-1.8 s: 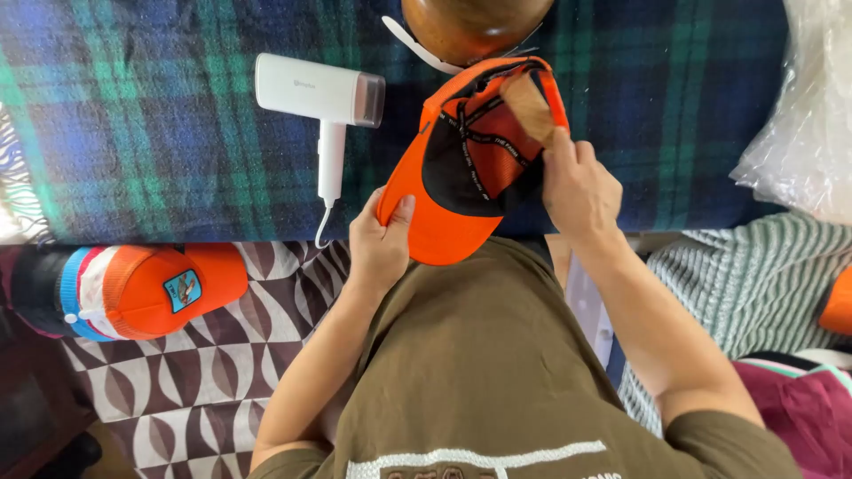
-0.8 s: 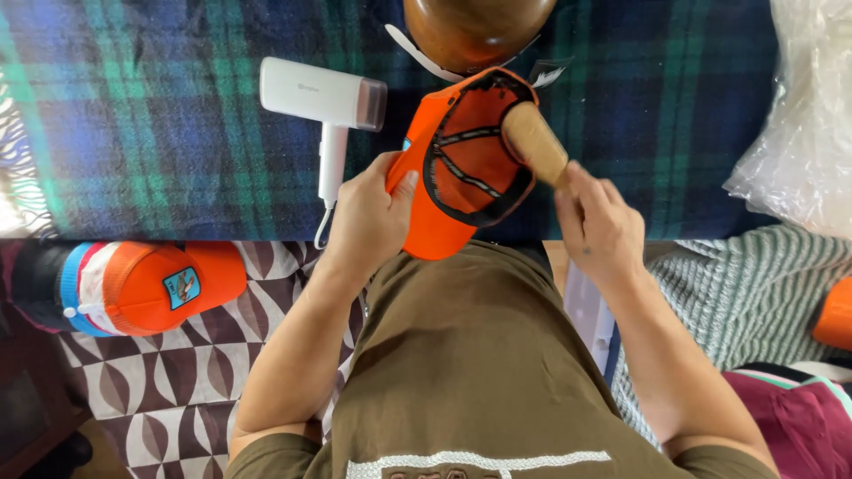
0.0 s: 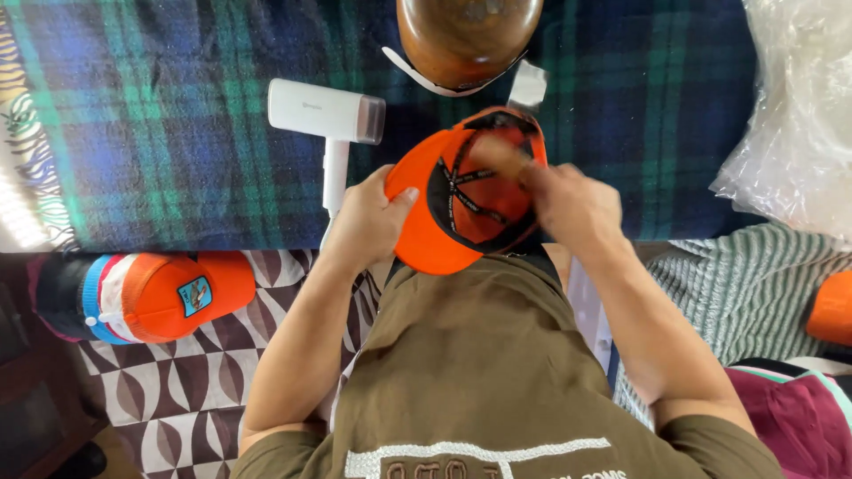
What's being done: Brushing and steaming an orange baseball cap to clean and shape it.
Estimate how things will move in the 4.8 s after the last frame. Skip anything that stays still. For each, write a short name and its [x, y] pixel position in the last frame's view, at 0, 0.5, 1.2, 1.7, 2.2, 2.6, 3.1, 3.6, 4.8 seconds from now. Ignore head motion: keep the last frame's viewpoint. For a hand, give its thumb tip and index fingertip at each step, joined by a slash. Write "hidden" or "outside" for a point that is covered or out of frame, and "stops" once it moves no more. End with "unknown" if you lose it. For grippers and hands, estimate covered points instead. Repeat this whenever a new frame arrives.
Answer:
orange mesh baseball cap: [466, 192] [479, 203] [512, 167] [479, 161] [496, 129] [468, 138] [499, 152] [477, 166] [525, 168]
wooden bristle brush: [509, 161] [515, 77] [583, 110] [488, 239] [511, 164] [549, 129] [465, 150] [547, 105] [507, 67]
left hand: [426, 197]/[410, 179] [447, 157]/[439, 164] [483, 119]/[489, 128] [449, 110]/[457, 128] [451, 102]/[454, 89] [436, 173]/[416, 111] [451, 199]/[430, 131] [440, 202]/[401, 135] [450, 186]/[439, 137]
right hand: [536, 189]/[537, 177] [514, 147]/[541, 116] [616, 160]/[611, 134] [522, 254]/[513, 236] [536, 198]/[535, 176] [556, 173]/[576, 151] [491, 182]/[496, 161] [546, 145]/[566, 123] [514, 112]/[537, 86]

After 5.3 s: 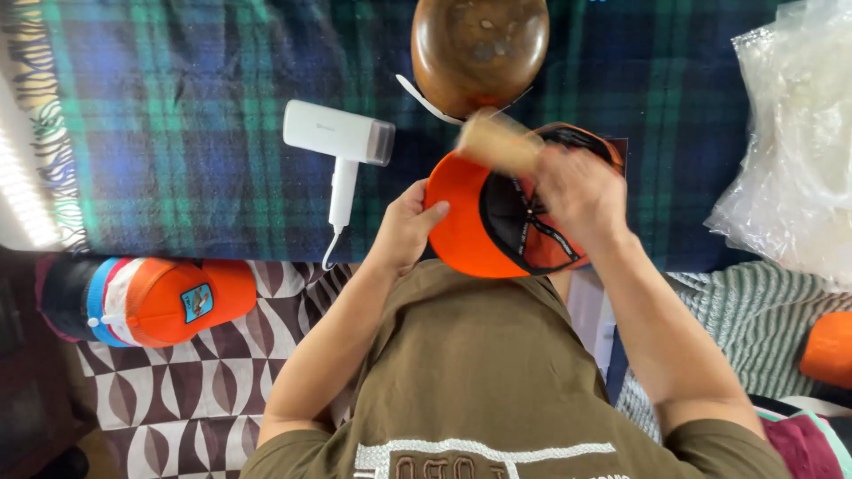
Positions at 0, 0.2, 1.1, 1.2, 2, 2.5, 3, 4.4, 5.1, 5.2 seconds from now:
orange mesh baseball cap: [516, 206] [509, 200] [503, 172] [514, 164] [512, 162] [480, 176] [480, 188] [477, 193] [471, 212] [468, 209]
wooden bristle brush: [509, 149] [611, 103] [541, 212] [587, 199] [492, 209] [522, 206] [522, 196] [578, 139] [685, 117] [682, 113]
left hand: [450, 205]/[450, 178] [428, 185]/[435, 171] [417, 196]/[424, 174] [417, 203]/[420, 181] [418, 209]/[416, 188] [404, 187]/[408, 166] [418, 156]/[427, 143] [411, 249]/[393, 238] [390, 197]/[386, 167] [392, 177]/[398, 156]
right hand: [545, 170]/[543, 157] [605, 155]/[617, 154] [554, 249]/[559, 238] [592, 236]/[597, 223] [512, 250]/[510, 230] [538, 236]/[546, 218] [544, 220]/[547, 220] [567, 172]/[569, 157] [648, 172]/[673, 167] [644, 164]/[661, 177]

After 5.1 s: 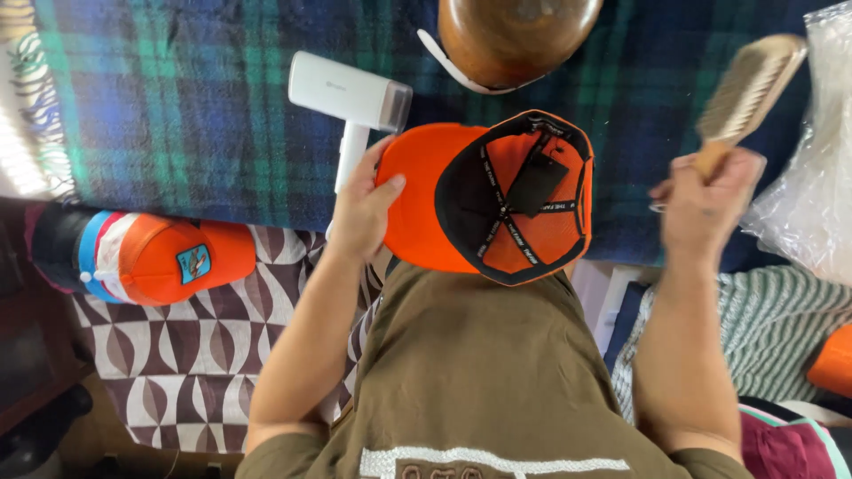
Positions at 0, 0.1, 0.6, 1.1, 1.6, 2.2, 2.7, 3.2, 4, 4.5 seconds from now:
orange mesh baseball cap: [487, 197] [485, 195] [503, 189] [515, 175] [510, 190] [479, 193] [479, 142] [481, 161] [512, 162] [464, 155]
wooden bristle brush: [739, 104] [743, 101] [540, 61] [585, 54] [537, 59] [469, 187] [487, 189] [487, 206] [492, 226] [631, 167]
left hand: [399, 176]/[395, 139] [403, 153]/[410, 129] [462, 83]/[481, 61] [468, 112]/[479, 69] [441, 159]/[446, 130] [450, 123]/[484, 112] [441, 100]/[467, 26] [443, 129]/[460, 58] [444, 193]/[422, 144] [399, 184]/[358, 148]
right hand: [685, 163]/[715, 160] [688, 156]/[705, 173] [543, 108]/[579, 101] [557, 103]/[611, 103] [539, 110]/[572, 109] [518, 186]/[502, 177] [541, 212]/[524, 183] [535, 223]/[529, 201] [514, 250]/[514, 241] [616, 198]/[627, 193]

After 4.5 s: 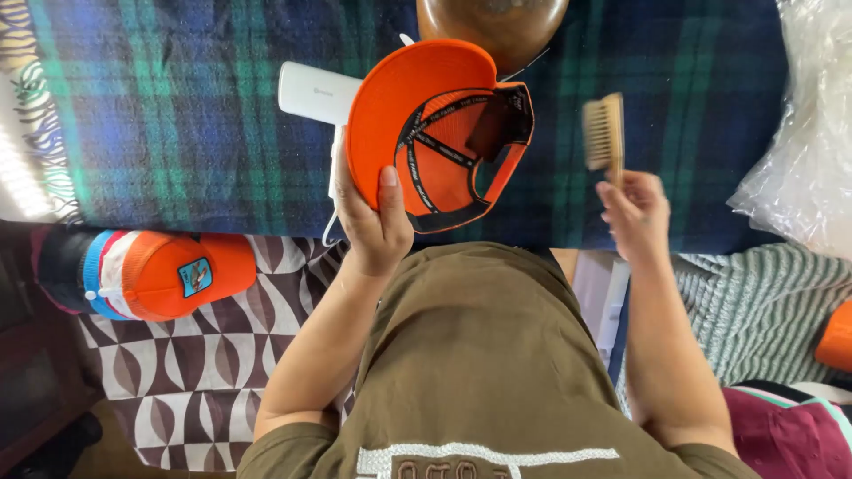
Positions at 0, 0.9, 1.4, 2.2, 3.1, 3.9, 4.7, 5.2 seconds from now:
orange mesh baseball cap: [437, 136] [460, 170] [486, 151] stops
wooden bristle brush: [608, 146] [580, 106] stops
black-and-white patterned cap insert strip: [407, 40] [407, 40] [407, 40] [501, 79] [470, 181] [483, 148] [466, 139] [489, 128]
left hand: [381, 174]/[338, 140] [412, 230]/[386, 209] [440, 204]/[441, 196] [427, 190]/[431, 195] [423, 184]/[427, 178] [432, 191]/[403, 138] [422, 174]/[395, 154] [443, 155]/[450, 147]
right hand: [602, 184]/[613, 179] [536, 143]/[522, 124] [513, 99]/[506, 83] [596, 89]/[599, 82] [543, 168]/[554, 166] [565, 179]/[593, 155] [565, 193]/[563, 169] [537, 160]/[539, 140]

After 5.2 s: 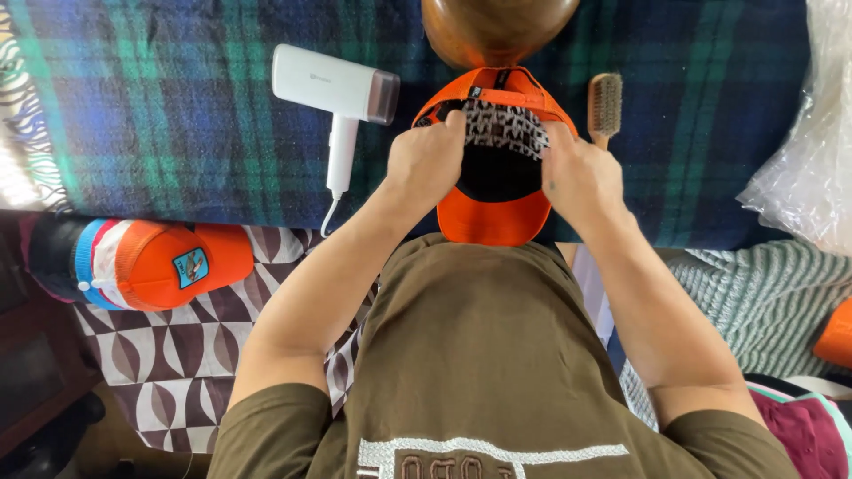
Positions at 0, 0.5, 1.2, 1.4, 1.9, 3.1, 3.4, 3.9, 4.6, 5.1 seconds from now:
orange mesh baseball cap: [495, 160] [495, 160] [498, 141] [498, 138] [497, 140] [490, 143] [488, 142] [495, 142] stops
black-and-white patterned cap insert strip: [503, 129] [504, 127] [489, 128] [492, 124] [496, 127] [485, 143] [493, 142] [512, 142] [533, 134] [525, 149]
left hand: [447, 145]/[455, 136] [435, 132]/[442, 139] [431, 127]/[438, 132] [444, 131]/[439, 118] [430, 136]/[436, 120] [428, 126]/[432, 128] [438, 149]/[442, 134] [483, 155]/[490, 130] [527, 146]/[554, 110] [535, 134]/[533, 127]
right hand: [546, 151]/[549, 131] [564, 135]/[558, 116] [486, 173]/[488, 161] [483, 165]/[477, 133] [444, 183]/[469, 175] [519, 133]/[527, 137] [521, 143]/[528, 142] [526, 167]/[541, 175] [532, 169]/[539, 178] [552, 160]/[560, 165]

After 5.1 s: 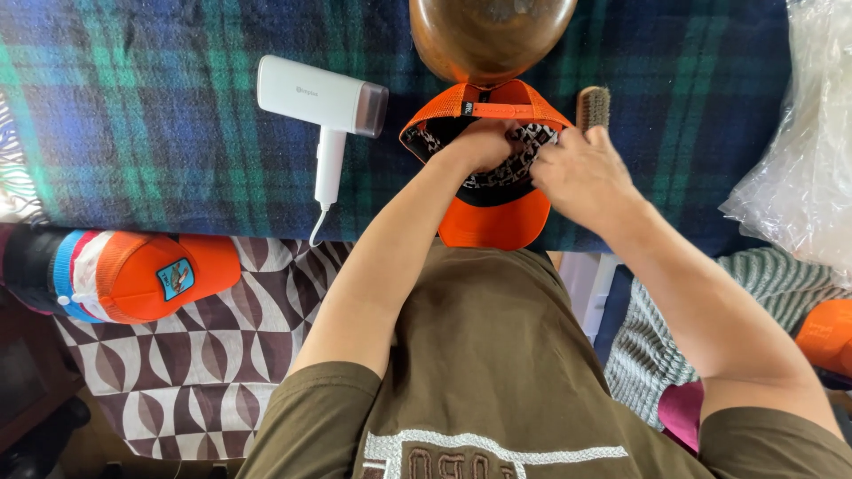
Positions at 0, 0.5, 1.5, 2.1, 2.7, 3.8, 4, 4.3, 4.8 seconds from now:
orange mesh baseball cap: [490, 160] [490, 158] [485, 161] [481, 161] [479, 163] [478, 167] [479, 167] [478, 161] [416, 204]
black-and-white patterned cap insert strip: [513, 162] [514, 150] [478, 172] [476, 170] [472, 177] [473, 171] [473, 171] [478, 166] hidden
left hand: [523, 146]/[521, 138] [517, 146]/[520, 128] [462, 192]/[454, 172] [451, 181]/[447, 181] [452, 183]/[441, 185] [433, 197]/[423, 179] [430, 219]/[419, 209] [419, 182]/[408, 175] [408, 159]/[411, 163]
right hand: [540, 175]/[547, 180] [552, 148]/[553, 153] [499, 194]/[499, 184] [496, 192]/[496, 184] [491, 190]/[494, 186] [498, 201]/[518, 172] [543, 173]/[585, 144] [540, 152]/[551, 159] [542, 223]/[525, 182]

